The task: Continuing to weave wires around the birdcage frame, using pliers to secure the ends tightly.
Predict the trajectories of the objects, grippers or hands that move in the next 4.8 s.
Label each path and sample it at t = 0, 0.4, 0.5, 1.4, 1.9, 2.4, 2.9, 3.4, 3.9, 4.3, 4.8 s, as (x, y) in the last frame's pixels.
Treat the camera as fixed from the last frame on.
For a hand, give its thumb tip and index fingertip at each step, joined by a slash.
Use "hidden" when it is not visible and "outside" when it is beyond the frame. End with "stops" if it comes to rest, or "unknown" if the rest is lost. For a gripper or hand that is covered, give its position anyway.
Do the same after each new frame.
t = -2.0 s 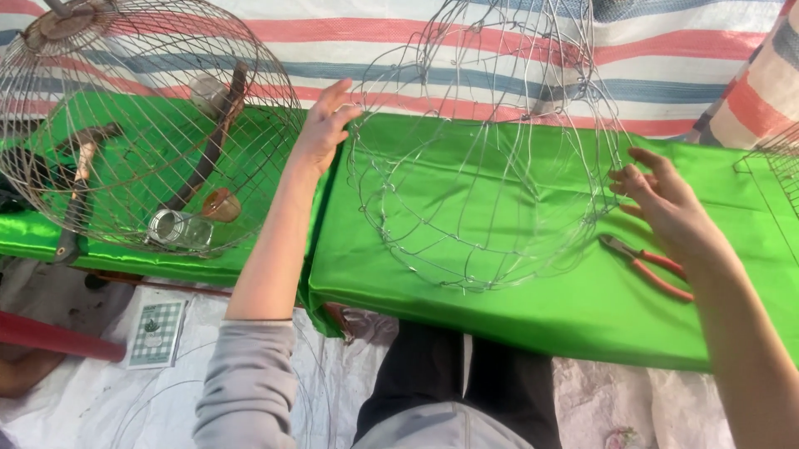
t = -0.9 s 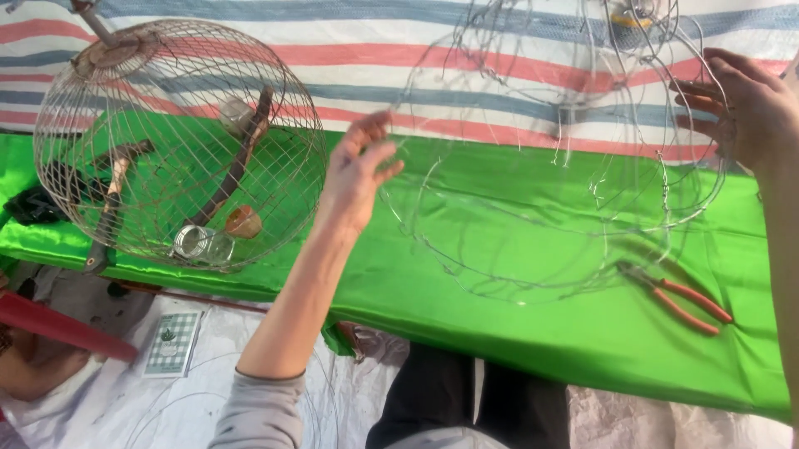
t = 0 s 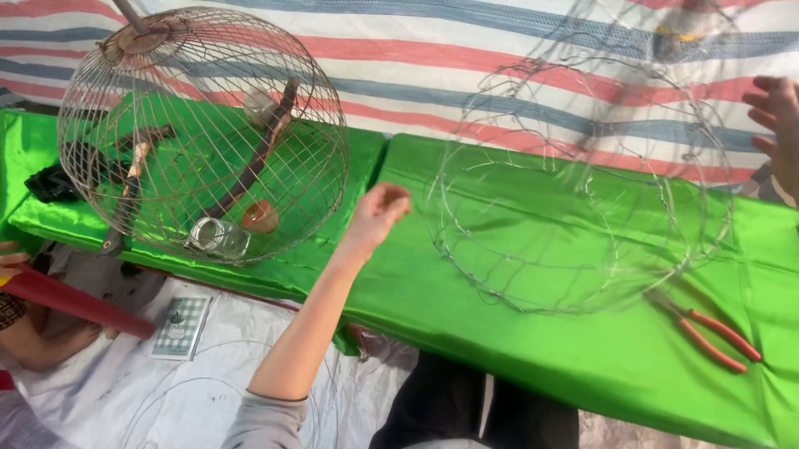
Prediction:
unfinished silver wire birdcage frame: (584, 162) (584, 162) (584, 162) (573, 143) (572, 140) (572, 139) (572, 140) (573, 142) (573, 143) (575, 146) (590, 141)
left hand: (408, 204)/(410, 197) (431, 187)/(420, 177) (434, 184)/(423, 172) (433, 174)/(442, 181) (430, 170)/(441, 173) stops
right hand: (777, 78)/(758, 81) (738, 149)/(731, 155) (733, 151)/(715, 154) (647, 161)/(711, 89) (630, 170)/(680, 107) (633, 169)/(678, 111) (635, 171)/(678, 113) (636, 173)/(678, 115) (635, 176)/(681, 115) (729, 175)/(725, 165) (787, 146)/(743, 144)

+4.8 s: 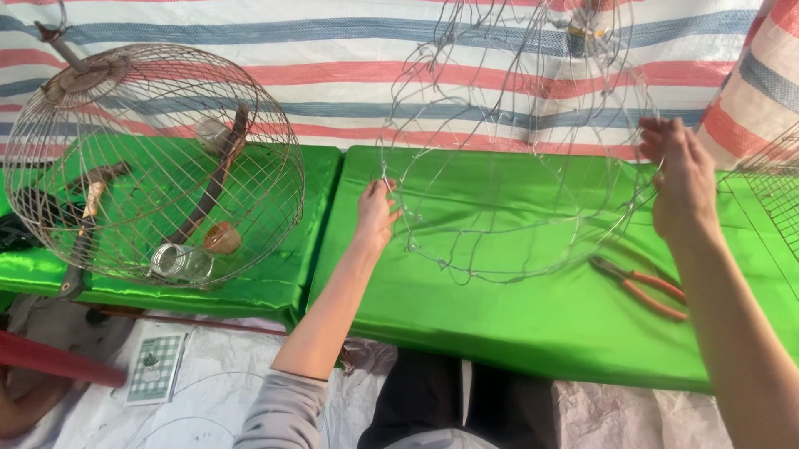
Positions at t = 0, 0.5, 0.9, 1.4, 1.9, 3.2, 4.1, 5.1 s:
unfinished silver wire birdcage frame: (518, 140) (508, 145) (518, 148) (515, 150) (523, 158) stops
left hand: (385, 184)/(397, 187) (401, 220)/(404, 213) (406, 229)/(409, 220) (401, 227)/(412, 225) (363, 246)/(358, 229) (382, 240)/(365, 225) (387, 238)/(366, 223) (375, 223)/(356, 202)
right hand: (675, 124)/(644, 127) (635, 108)/(618, 116) (655, 121)/(642, 126) (656, 127)/(632, 128) (608, 262)/(630, 246) (622, 259)/(640, 243) (633, 257)/(646, 243) (634, 265)/(645, 260)

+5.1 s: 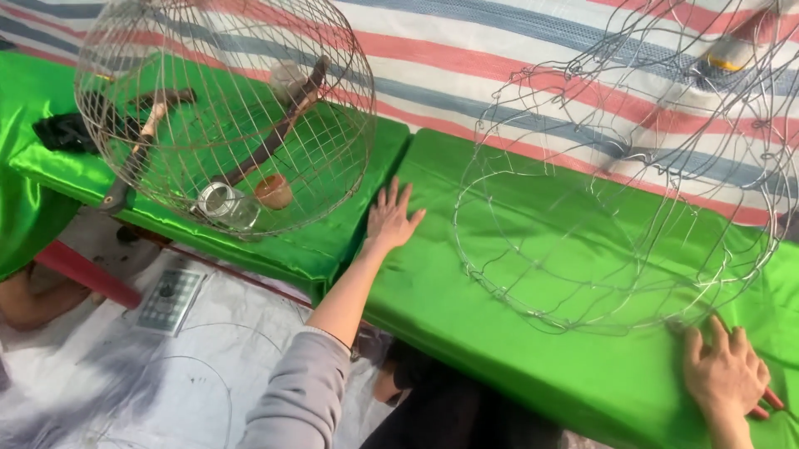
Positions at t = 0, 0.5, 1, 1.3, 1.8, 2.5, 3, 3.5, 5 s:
left hand: (425, 208)/(409, 182) (411, 207)/(399, 184) (400, 258)/(390, 226) (394, 267)/(386, 233) (404, 258)/(393, 225) (432, 200)/(416, 173) (429, 201)/(413, 175) (437, 192)/(423, 169) (438, 231)/(445, 223)
right hand: (693, 326)/(705, 323) (684, 322)/(708, 311) (686, 324)/(706, 309) (685, 327)/(694, 317) (673, 332)/(705, 310) (614, 328)/(635, 295) (618, 328)/(639, 293) (621, 340)/(644, 304) (634, 308)/(661, 278)

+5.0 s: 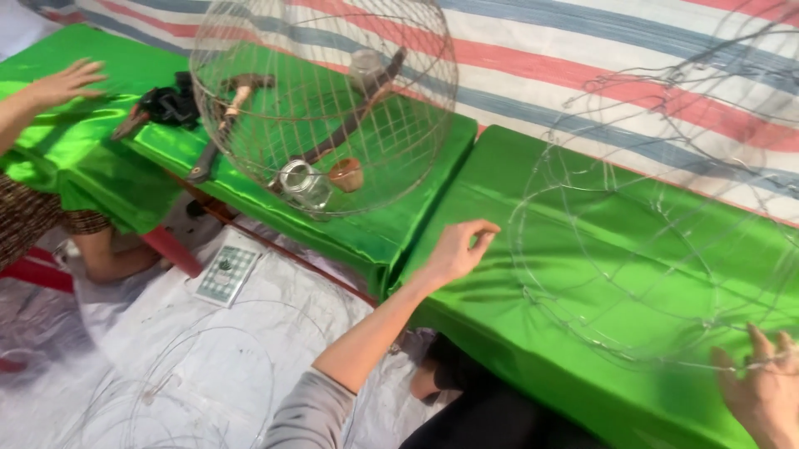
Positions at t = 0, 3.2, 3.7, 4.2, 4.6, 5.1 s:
right hand: (713, 351)/(751, 322) (712, 392)/(728, 373) (723, 391)/(745, 378) (763, 443)/(761, 420) outside/(635, 366) outside

